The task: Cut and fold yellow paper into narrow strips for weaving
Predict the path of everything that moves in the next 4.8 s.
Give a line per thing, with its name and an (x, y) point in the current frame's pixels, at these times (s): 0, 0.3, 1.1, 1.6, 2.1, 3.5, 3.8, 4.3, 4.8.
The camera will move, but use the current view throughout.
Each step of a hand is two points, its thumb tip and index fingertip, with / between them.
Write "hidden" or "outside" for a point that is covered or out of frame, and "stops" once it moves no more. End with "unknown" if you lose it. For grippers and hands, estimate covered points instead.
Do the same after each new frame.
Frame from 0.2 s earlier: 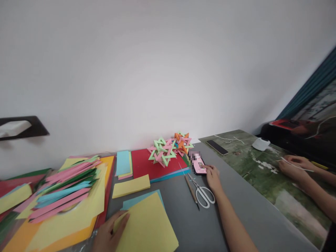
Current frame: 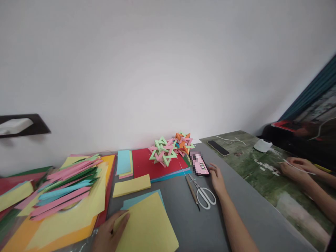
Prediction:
right hand: (211, 171)/(209, 164) (207, 175)/(208, 164) (211, 179)/(206, 170) (211, 178)/(206, 169) (211, 177)/(206, 169) (210, 176)/(205, 170) (208, 176)/(202, 170) (208, 175)/(203, 168) (202, 173)/(198, 165)

